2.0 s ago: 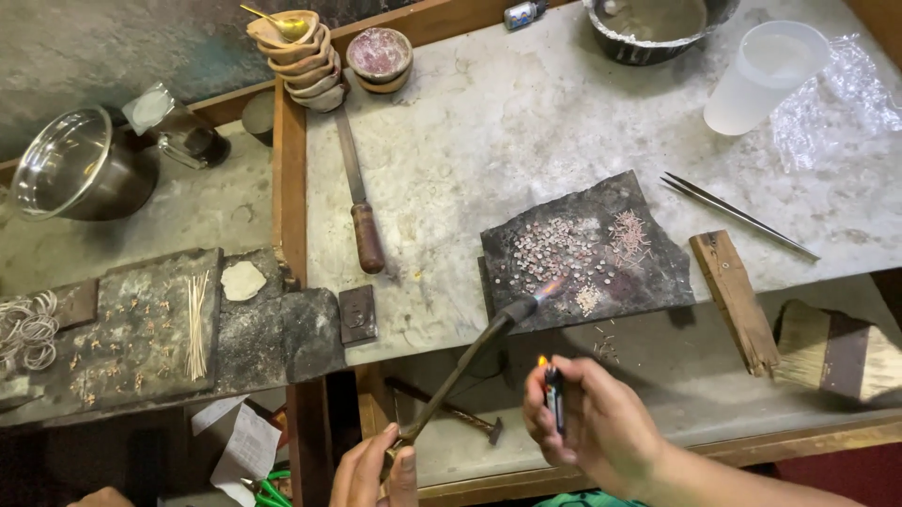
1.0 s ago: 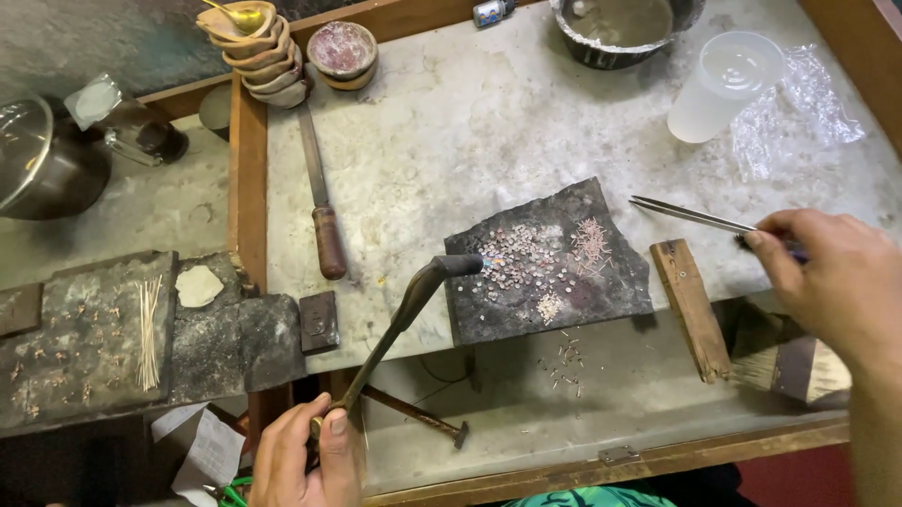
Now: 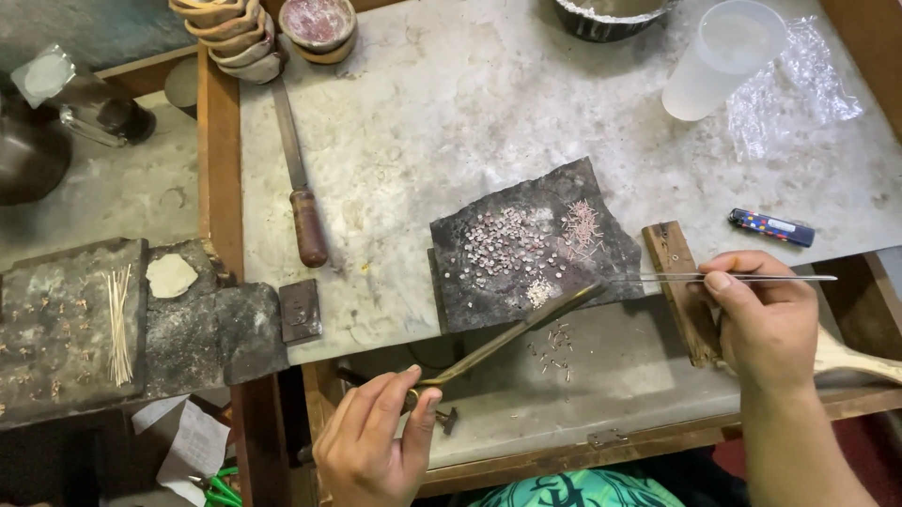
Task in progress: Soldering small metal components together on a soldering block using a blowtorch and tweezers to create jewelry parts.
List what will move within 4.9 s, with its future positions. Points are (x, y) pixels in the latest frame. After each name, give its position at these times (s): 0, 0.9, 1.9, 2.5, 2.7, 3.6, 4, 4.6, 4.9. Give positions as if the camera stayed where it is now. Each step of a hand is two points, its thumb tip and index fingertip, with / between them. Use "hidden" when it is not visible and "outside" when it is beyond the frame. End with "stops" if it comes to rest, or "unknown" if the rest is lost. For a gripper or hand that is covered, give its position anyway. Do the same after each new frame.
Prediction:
brass blowtorch: (496, 344) (499, 336) (501, 334) (502, 333) (502, 332) (505, 331) stops

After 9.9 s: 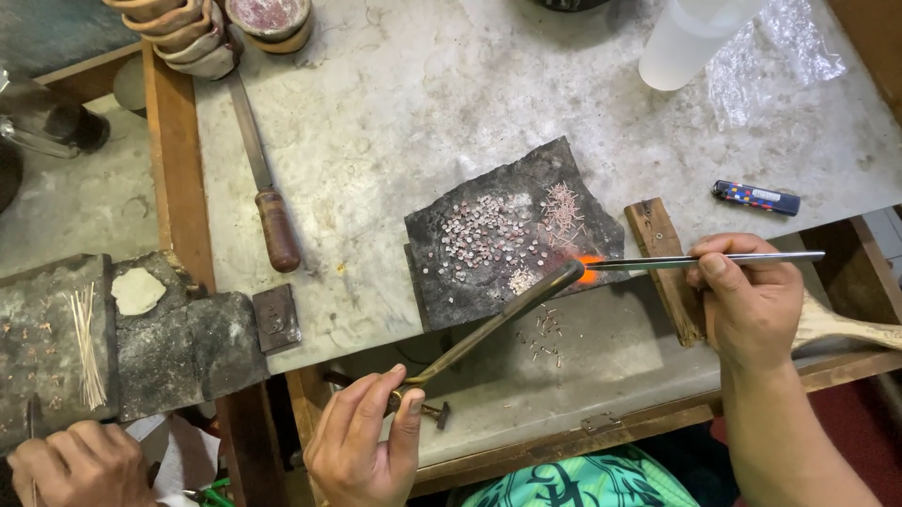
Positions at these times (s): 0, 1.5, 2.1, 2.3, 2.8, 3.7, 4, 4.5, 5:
brass blowtorch: (488, 327) (488, 326) (484, 329) (466, 328) (460, 336) (460, 337) (457, 337) (439, 332) (426, 327)
long metal tweezers: (705, 261) (706, 261) (706, 260) (817, 180) outside outside outside (827, 185) (698, 320)
left hand: (416, 393)/(401, 371) (417, 394)/(402, 371) (410, 396)/(395, 375) (396, 397)/(383, 378) (392, 403)/(380, 383) (393, 405)/(380, 385) (392, 405)/(379, 384) (370, 409)/(359, 387) (363, 409)/(350, 386)
right hand: (707, 256)/(702, 250) (708, 256)/(702, 250) (710, 255)/(706, 247) (850, 164)/(845, 180) outside outside outside (829, 194)/(821, 168) (693, 334)/(686, 321)

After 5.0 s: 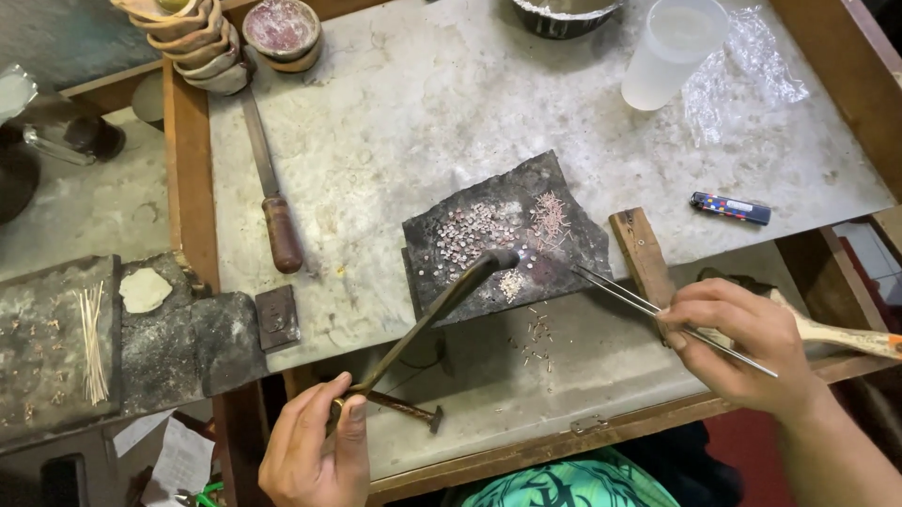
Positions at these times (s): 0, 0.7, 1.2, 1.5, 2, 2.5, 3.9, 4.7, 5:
brass blowtorch: (420, 324) (460, 335) (467, 333) (458, 334) (466, 330) (428, 324) (433, 322) (454, 333) (454, 334)
long metal tweezers: (674, 320) (683, 306) (688, 296) (677, 321) (677, 328) (664, 327) (669, 313) (659, 313) (668, 309)
left hand: (358, 399)/(346, 378) (397, 395)/(383, 377) (400, 390)/(386, 369) (388, 391)/(375, 372) (400, 382)/(387, 362) (361, 385)/(349, 367) (361, 379)/(350, 361) (384, 382)/(371, 365) (383, 384)/(369, 367)
right hand: (670, 333)/(663, 320) (687, 309)/(681, 298) (695, 297)/(686, 292) (670, 326)/(669, 307) (660, 330)/(666, 321) (647, 331)/(653, 314) (657, 313)/(666, 302) (636, 314)/(645, 302) (649, 313)/(659, 296)

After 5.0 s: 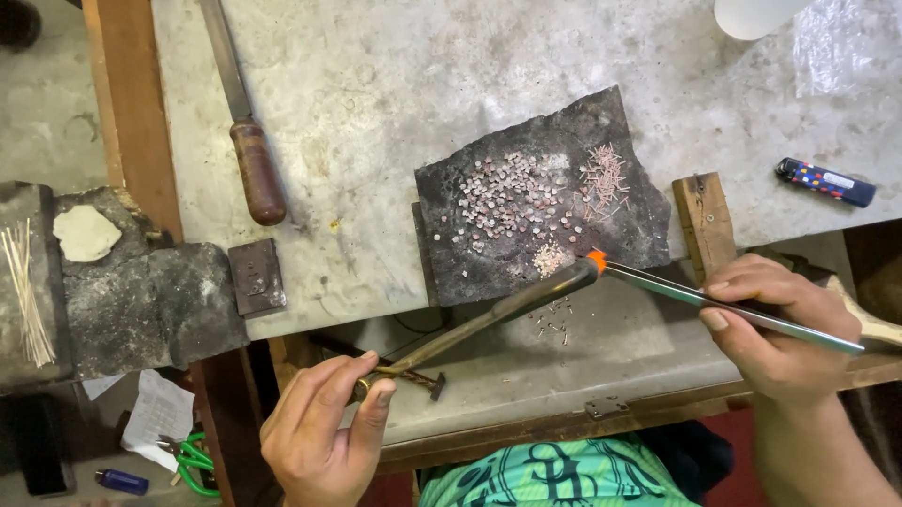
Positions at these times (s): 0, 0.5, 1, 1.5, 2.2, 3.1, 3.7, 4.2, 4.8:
brass blowtorch: (476, 324) (464, 319) (467, 323) (474, 326) (427, 303) (397, 310) (419, 314) (482, 309) (489, 312)
long metal tweezers: (730, 306) (724, 303) (725, 311) (727, 314) (722, 317) (713, 305) (716, 312) (743, 304) (757, 300)
left hand: (388, 383)/(371, 359) (374, 385)/(359, 362) (377, 387)/(360, 363) (383, 387)/(367, 363) (342, 385)/(329, 363) (317, 393)/(307, 371) (336, 388)/(325, 367) (390, 375)/(374, 354) (402, 372)/(384, 351)
right hand: (705, 307)/(722, 289) (710, 304)/(723, 292) (705, 314)/(719, 301) (703, 317)/(716, 305) (694, 317)/(712, 310) (688, 307)/(704, 291) (685, 310)/(701, 301) (725, 296)/(739, 289) (743, 296)/(757, 291)

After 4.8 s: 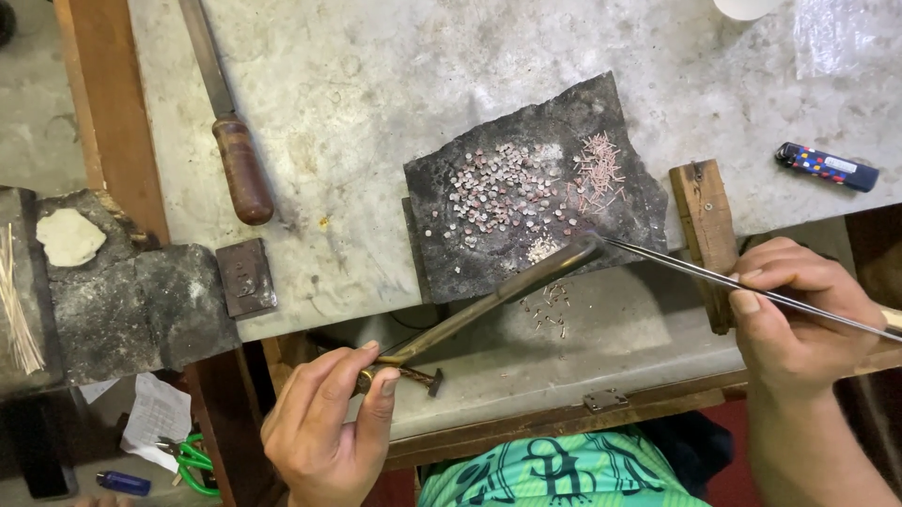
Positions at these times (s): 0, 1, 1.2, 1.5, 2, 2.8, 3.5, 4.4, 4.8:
brass blowtorch: (479, 308) (485, 304) (485, 303) (485, 303) (412, 278) (364, 286) (367, 288) (481, 300) (479, 299)
long metal tweezers: (754, 289) (757, 287) (757, 287) (758, 287) (739, 323) (576, 341) (569, 342) (735, 313) (730, 312)
left hand: (391, 372)/(372, 351) (397, 366)/(380, 344) (397, 365)/(380, 343) (398, 364)/(380, 342) (332, 373)/(316, 347) (295, 383)/(283, 359) (294, 384)/(283, 363) (385, 369)/(367, 347) (385, 369)/(367, 345)
right hand: (740, 285)/(755, 280) (748, 286)/(763, 279) (748, 285)/(763, 279) (746, 284)/(762, 276) (711, 314)/(718, 305) (552, 343)/(563, 326) (551, 342)/(562, 332) (720, 303)/(734, 300) (717, 302)/(729, 302)

